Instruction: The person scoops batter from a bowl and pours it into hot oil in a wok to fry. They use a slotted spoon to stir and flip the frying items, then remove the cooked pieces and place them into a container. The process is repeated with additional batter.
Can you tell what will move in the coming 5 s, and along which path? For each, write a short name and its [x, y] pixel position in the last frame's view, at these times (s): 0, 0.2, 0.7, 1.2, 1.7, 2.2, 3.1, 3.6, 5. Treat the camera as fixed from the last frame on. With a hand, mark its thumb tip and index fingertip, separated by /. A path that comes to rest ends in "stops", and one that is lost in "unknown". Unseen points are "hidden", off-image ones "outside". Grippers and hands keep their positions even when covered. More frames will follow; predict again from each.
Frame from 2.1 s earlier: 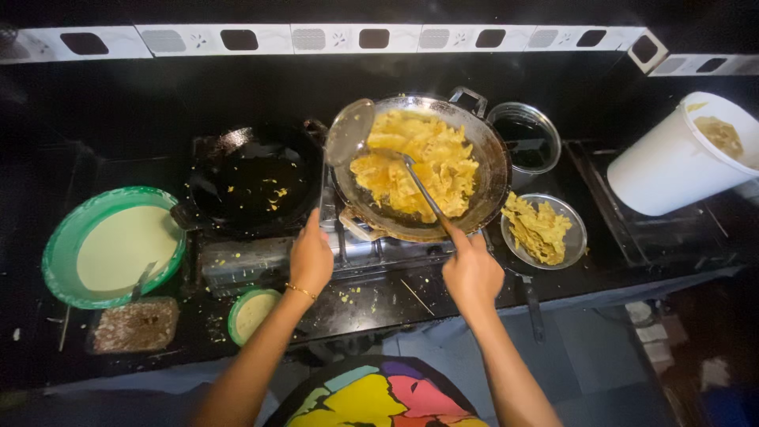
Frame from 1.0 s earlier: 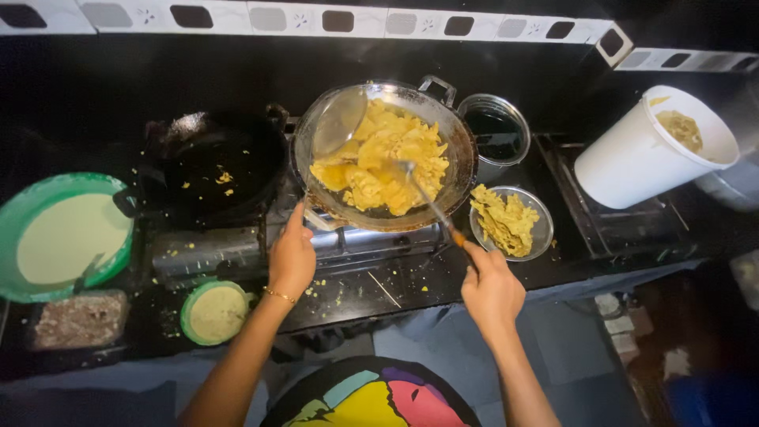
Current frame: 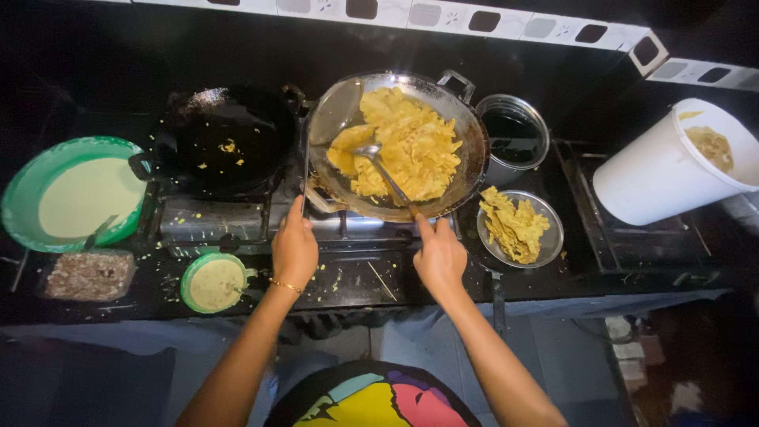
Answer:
round metal mesh strainer: [328, 125] [329, 134] [341, 113] [384, 135] [509, 164] [531, 213] [543, 214] [538, 189] [538, 189]
long metal spoon with wooden handle: [394, 186] [409, 168] [432, 162] [450, 201] [525, 244] [532, 262] [545, 256] [531, 233] [531, 233]
small green bowl: [215, 283] [215, 283] [215, 283] [215, 283] [215, 283] [215, 283] [215, 283] [215, 283] [233, 293]
small metal batter ladle: [243, 291] [243, 291] [243, 291] [243, 291] hidden hidden hidden hidden [186, 312]
left hand: [303, 227]/[297, 197] [306, 223]/[299, 194] [313, 227]/[309, 194] [362, 234]/[364, 217] [469, 257]/[475, 250] [504, 280]/[508, 277] [519, 291]/[525, 263] [306, 289]/[320, 270] [204, 316]/[209, 283]
right hand: [426, 247]/[419, 214] [445, 226]/[438, 199] [458, 224]/[455, 196] [467, 274]/[474, 245] [526, 292]/[528, 287] [535, 296]/[531, 294] [533, 286]/[547, 271] [347, 282]/[345, 275] [221, 324]/[215, 316]

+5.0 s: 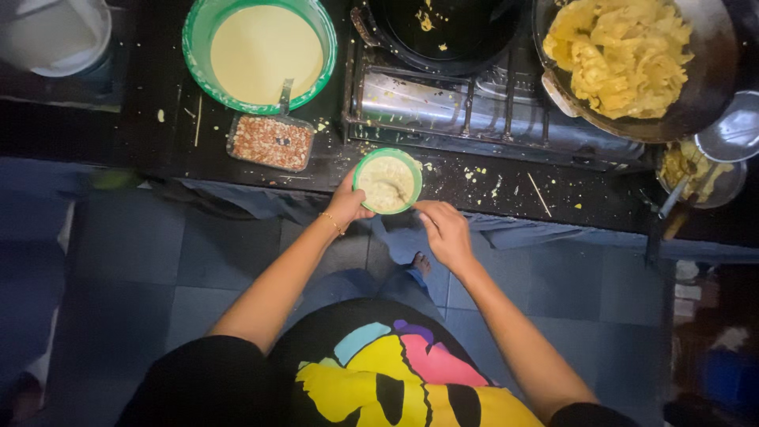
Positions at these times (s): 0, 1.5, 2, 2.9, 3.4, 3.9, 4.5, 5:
small green bowl: [387, 181] [405, 2] outside outside outside outside outside outside
small metal batter ladle: [402, 197] [455, 27] outside outside outside outside outside outside
left hand: [363, 198]/[364, 166] [368, 25]/outside outside outside outside outside outside outside
right hand: [421, 215]/[417, 206] [513, 17]/[503, 13] outside outside outside [418, 21]/outside outside outside

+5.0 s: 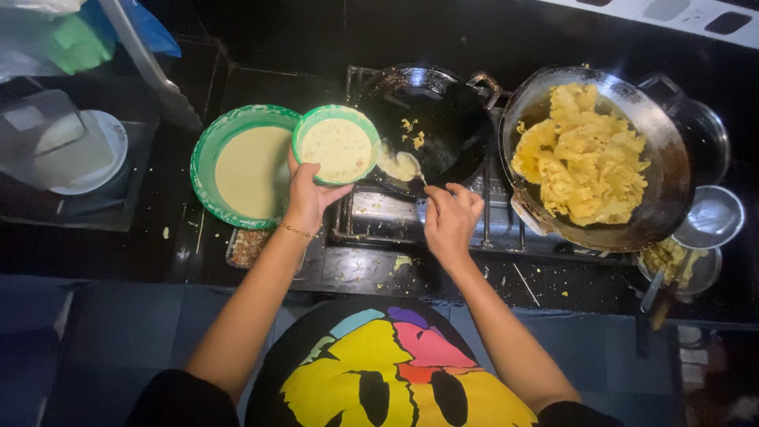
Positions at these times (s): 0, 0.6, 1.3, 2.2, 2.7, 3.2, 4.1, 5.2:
small green bowl: [336, 146] [347, 149] [357, 158] [350, 143] [343, 132] [322, 116] stops
small metal batter ladle: [419, 174] [427, 142] [401, 159] [401, 140] [398, 134] [412, 130] [392, 111] [391, 109]
left hand: [316, 164]/[302, 136] [325, 168]/[312, 135] [333, 173]/[324, 136] [327, 158]/[319, 120] [321, 145]/[311, 110] [304, 129]/[290, 101] [303, 124]/[290, 98] [301, 124]/[290, 94]
right hand: [429, 199]/[427, 190] [463, 184]/[457, 172] [437, 165]/[430, 160] [438, 151]/[432, 148] [442, 147]/[435, 139] [448, 142]/[444, 137] [406, 128]/[404, 121] [400, 127]/[399, 121]

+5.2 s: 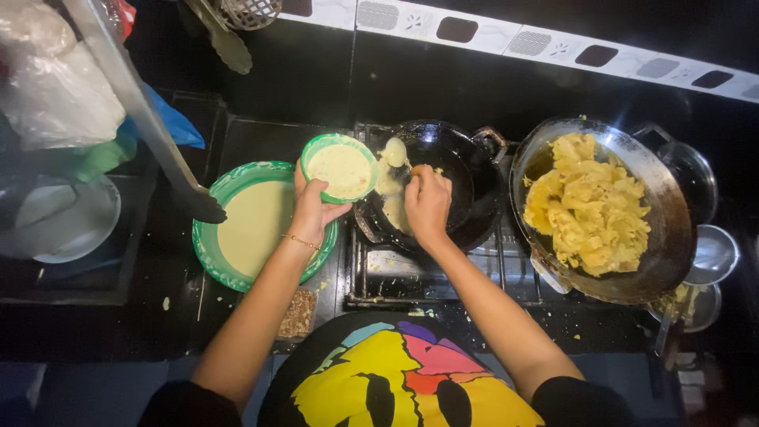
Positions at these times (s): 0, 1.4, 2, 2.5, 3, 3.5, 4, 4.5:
small green bowl: [339, 168] [364, 174] [237, 216] [187, 279] [195, 280] [225, 242] [217, 259] [220, 261]
small metal batter ladle: [406, 164] [400, 170] [276, 193] [286, 212] [254, 224] [228, 213] [283, 232] [228, 225]
left hand: [323, 183]/[308, 154] [341, 186]/[334, 152] [226, 236]/[208, 209] [182, 306]/[155, 284] [190, 305]/[163, 282] [216, 269]/[191, 243] [211, 284]/[185, 263] [213, 287]/[189, 262]
right hand: [415, 179]/[414, 174] [433, 188]/[426, 183] [334, 197]/[323, 192] [301, 213]/[296, 209] [288, 214]/[280, 212] [281, 227]/[266, 220] [306, 222]/[300, 220] [276, 224]/[266, 219]

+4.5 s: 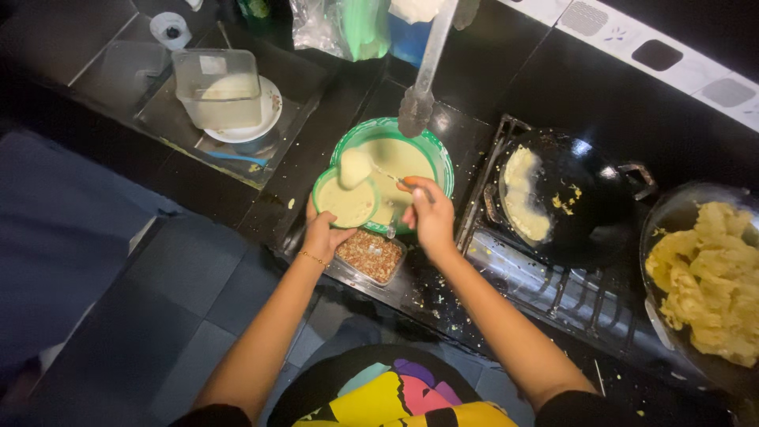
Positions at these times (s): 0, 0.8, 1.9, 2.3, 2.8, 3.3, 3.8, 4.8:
small green bowl: [346, 198] [334, 204] [439, 201] [469, 218] [486, 225] [496, 225] [502, 225] [512, 211]
small metal batter ladle: [377, 171] [393, 194] [467, 218] [483, 249] [546, 248] [526, 259] [562, 252] [570, 240]
left hand: [334, 217]/[322, 187] [323, 222]/[309, 193] [413, 219]/[412, 178] [439, 231]/[445, 190] [456, 239]/[460, 197] [466, 239]/[468, 197] [471, 240]/[476, 195] [484, 224]/[484, 185]
right hand: [418, 190]/[408, 181] [423, 200]/[416, 196] [506, 242]/[497, 230] [505, 285]/[500, 269] [557, 291]/[559, 279] [575, 277]/[561, 271] [583, 298]/[580, 290] [622, 269]/[608, 264]

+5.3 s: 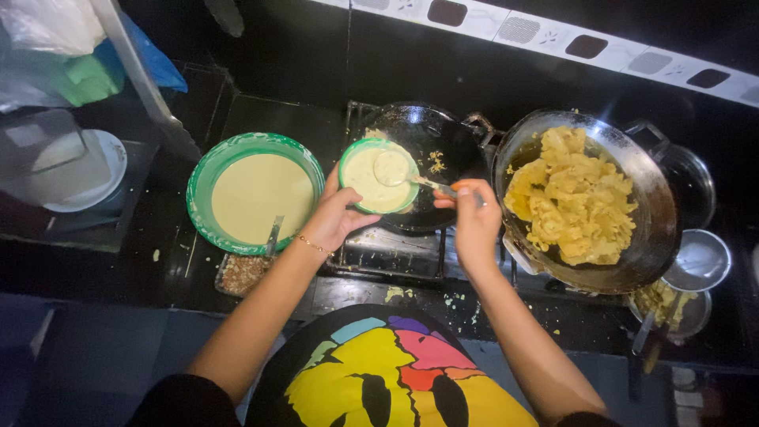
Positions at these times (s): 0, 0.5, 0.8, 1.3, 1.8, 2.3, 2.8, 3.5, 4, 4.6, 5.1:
small green bowl: [378, 176] [377, 178] [377, 174] [364, 154] [345, 119] [342, 116] [347, 116] [379, 124] [412, 136] [418, 151] [400, 137]
small metal batter ladle: [421, 180] [405, 190] [417, 185] [438, 164] [440, 120] [427, 110] [438, 96] [472, 111] [456, 133] [466, 161] [473, 153]
left hand: [357, 196]/[348, 157] [355, 199]/[347, 158] [356, 195]/[348, 158] [349, 174]/[334, 141] [331, 142]/[315, 110] [331, 137]/[320, 106] [335, 136]/[322, 105] [362, 143]/[353, 110] [393, 151]/[386, 117] [401, 168]/[392, 135] [388, 153]/[376, 122]
right hand: [462, 186]/[455, 187] [449, 192]/[440, 193] [466, 188]/[458, 188] [487, 167]/[480, 167] [477, 124]/[473, 123] [457, 101]/[451, 104] [472, 59]/[467, 79] [502, 89]/[497, 103] [488, 151]/[483, 151] [515, 168]/[505, 171] [512, 162]/[507, 165]

